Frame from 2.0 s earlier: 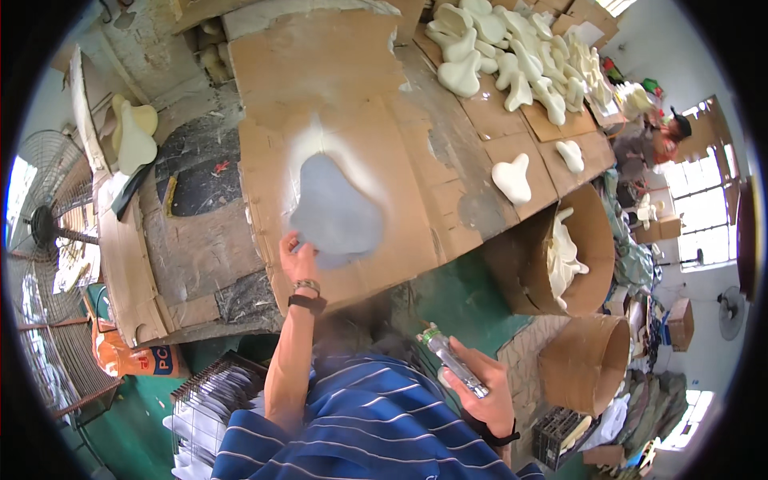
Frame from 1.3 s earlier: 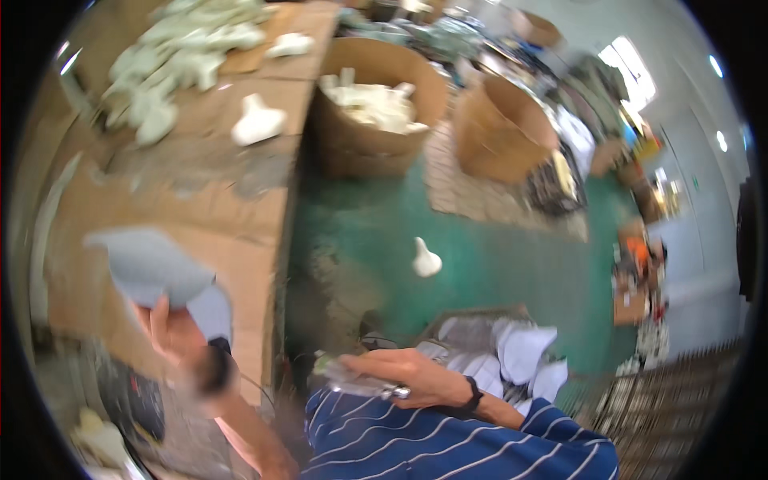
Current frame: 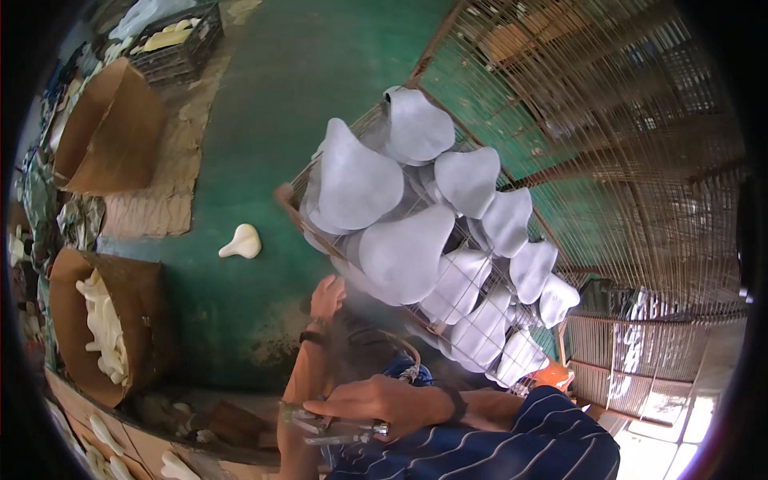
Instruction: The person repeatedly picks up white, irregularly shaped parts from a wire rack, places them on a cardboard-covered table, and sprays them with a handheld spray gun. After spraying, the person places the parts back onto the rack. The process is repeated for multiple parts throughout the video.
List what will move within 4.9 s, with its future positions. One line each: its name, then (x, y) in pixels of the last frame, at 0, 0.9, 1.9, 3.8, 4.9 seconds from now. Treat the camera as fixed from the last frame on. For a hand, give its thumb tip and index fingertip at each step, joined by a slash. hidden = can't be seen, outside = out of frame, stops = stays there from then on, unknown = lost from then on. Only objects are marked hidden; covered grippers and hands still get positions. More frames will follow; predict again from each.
metal spray gun: (336, 426) outside outside outside outside
left hand: (339, 279)/(337, 278) (389, 406)/(390, 400) (401, 401)/(399, 397) (400, 424)/(400, 422) outside
right hand: (362, 431)/(305, 398) outside outside outside outside

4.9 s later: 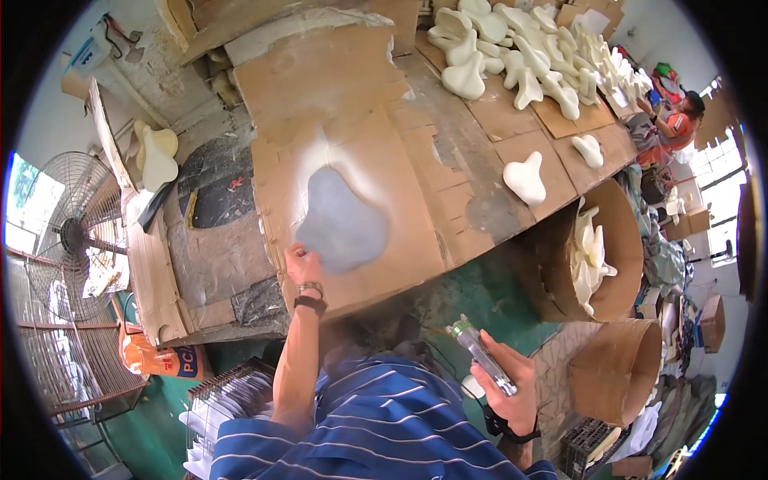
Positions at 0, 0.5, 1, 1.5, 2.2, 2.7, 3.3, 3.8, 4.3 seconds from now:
metal spray gun: (482, 356) (463, 359) (427, 359) (374, 384) (394, 374) (417, 262) (417, 247) (435, 253) (437, 310)
grey saddle-shaped cover: (341, 222) (285, 191) (303, 437) outside outside outside outside outside hidden
left hand: (312, 249)/(307, 245) (256, 248)/(248, 226) (312, 447)/(294, 439) outside outside (351, 417)/(345, 413) (320, 379)/(321, 378) (303, 383)/(300, 377) (286, 318)/(284, 308)
right hand: (474, 370)/(482, 335) (462, 370)/(458, 339) (437, 365)/(411, 355) (385, 386)/(358, 383) (405, 379)/(379, 370) (422, 274)/(415, 261) (431, 251)/(428, 248) (433, 263)/(431, 255) (428, 321)/(430, 298)

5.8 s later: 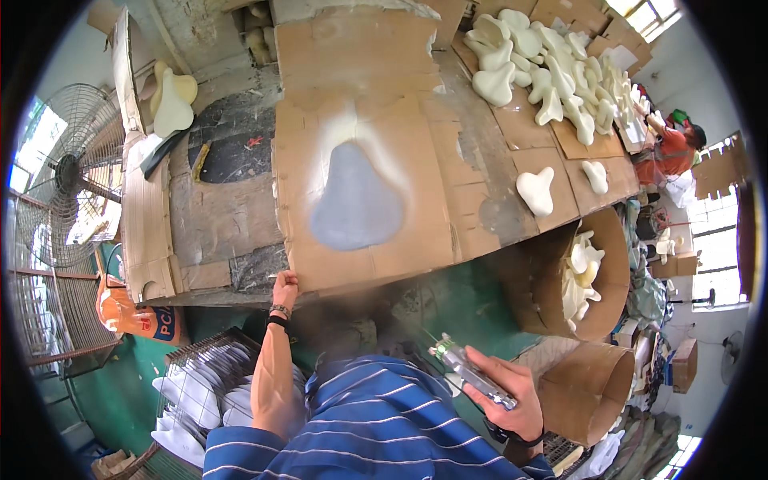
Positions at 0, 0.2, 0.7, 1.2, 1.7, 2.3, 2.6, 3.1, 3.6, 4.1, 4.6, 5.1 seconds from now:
metal spray gun: (473, 373) (463, 344) (488, 329) (491, 338) (509, 337) (506, 349) (511, 346) (483, 341) (488, 324) (479, 325) (433, 316) (388, 361)
grey saddle-shaped cover: (355, 202) (355, 202) (355, 202) (355, 202) (355, 202) (355, 202) (355, 202) (356, 198) (357, 198) (357, 196) (276, 202) (190, 439)
left hand: (294, 287)/(294, 274) (294, 286)/(294, 275) (294, 286)/(295, 275) (293, 287)/(294, 275) (294, 287)/(294, 275) (306, 279)/(300, 268) (327, 247)/(319, 237) (329, 240)/(313, 227) (330, 232)/(310, 225) (334, 223)/(323, 221) (245, 228)/(243, 198) (211, 437)/(192, 425)
right hand: (469, 388)/(473, 346) (461, 361)/(465, 319) (481, 344)/(489, 305) (488, 356)/(491, 313) (503, 352)/(512, 314) (494, 368)/(502, 334) (501, 360)/(512, 328) (477, 351)/(484, 314) (477, 338)/(489, 300) (471, 335)/(479, 306) (429, 329)/(426, 294) (394, 370)/(369, 347)

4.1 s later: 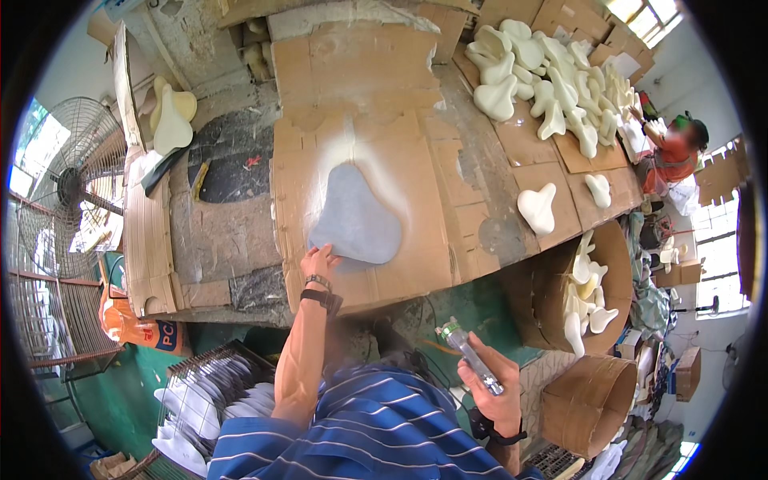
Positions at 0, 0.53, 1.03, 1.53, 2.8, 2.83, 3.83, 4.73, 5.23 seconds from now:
metal spray gun: (470, 356) (424, 348) (380, 392) (326, 408) (456, 366) (452, 371) (435, 365) (444, 375) (469, 365)
grey saddle-shaped cover: (353, 218) (253, 244) (180, 476) outside hidden hidden hidden hidden hidden
left hand: (330, 245)/(320, 242) (238, 261)/(236, 228) (212, 453)/(193, 441) (267, 478)/(265, 471) (281, 366)/(286, 367) (281, 365)/(287, 366) (289, 358)/(291, 358) (293, 351)/(294, 351) (296, 358)/(298, 357)
right hand: (463, 366)/(471, 338) (420, 360)/(418, 327) (385, 399)/(361, 378) (335, 414)/(305, 398) (452, 380)/(459, 344) (451, 384)/(455, 351) (431, 381)/(435, 342) (441, 389)/(442, 352) (461, 377)/(471, 340)

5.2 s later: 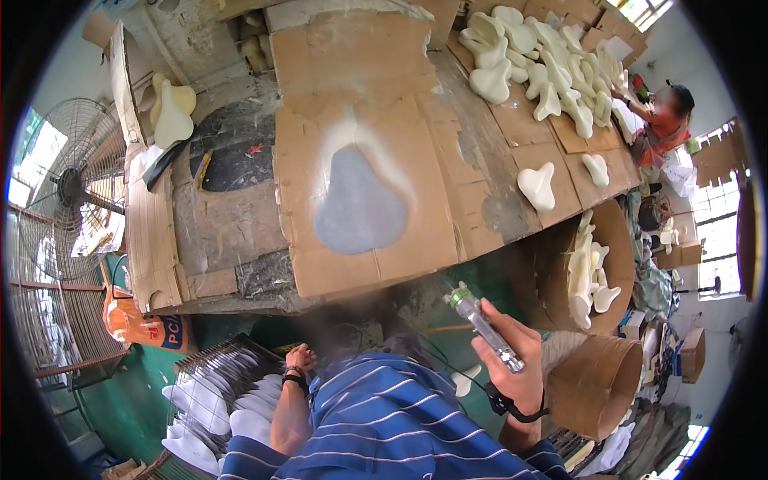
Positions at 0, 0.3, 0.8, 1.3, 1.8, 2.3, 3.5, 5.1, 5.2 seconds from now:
metal spray gun: (484, 328) (503, 342) (486, 353) (511, 349) (506, 344) (499, 333) (370, 372) hidden hidden
grey saddle-shaped cover: (359, 205) (359, 205) (359, 205) (359, 205) (359, 205) (366, 198) (172, 381) (197, 412) (197, 412)
left hand: (305, 345)/(306, 344) (306, 339)/(307, 339) (307, 337)/(308, 338) (326, 254)/(319, 249) (329, 241)/(314, 230) (329, 230)/(313, 228) (173, 398)/(166, 381) unknown
right hand: (476, 341)/(485, 301) (498, 354)/(506, 315) (475, 373)/(481, 338) (503, 359)/(513, 328) (498, 360)/(510, 321) (491, 347)/(501, 309) (378, 385)/(356, 357) (262, 419)/(245, 411) (263, 419)/(247, 411)

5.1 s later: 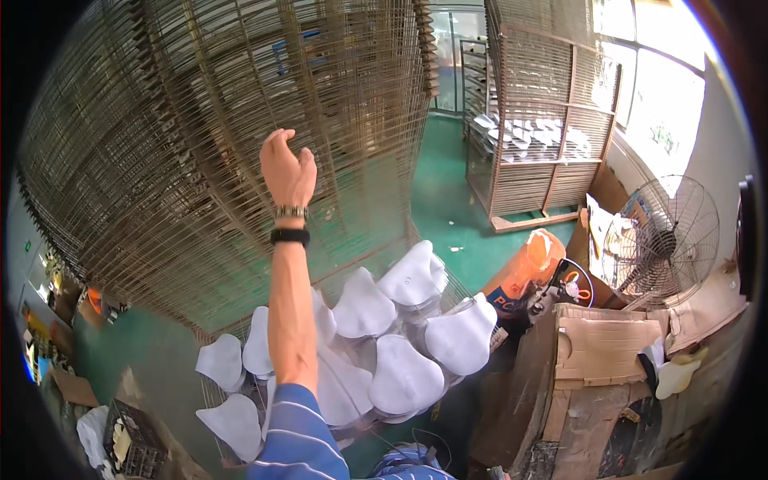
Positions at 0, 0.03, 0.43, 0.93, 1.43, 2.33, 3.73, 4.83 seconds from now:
wire grid shelf: (258, 210) (255, 212) (325, 260) (371, 373) hidden hidden hidden hidden
left hand: (306, 151)/(291, 135) (301, 150)/(288, 135) (353, 231)/(339, 204) (426, 432)/(429, 415) (465, 450)/(463, 448) (470, 451)/(470, 448) (451, 448)/(452, 446) (458, 453)/(458, 452)
right hand: outside/(501, 473) outside/(501, 474) outside outside outside unknown

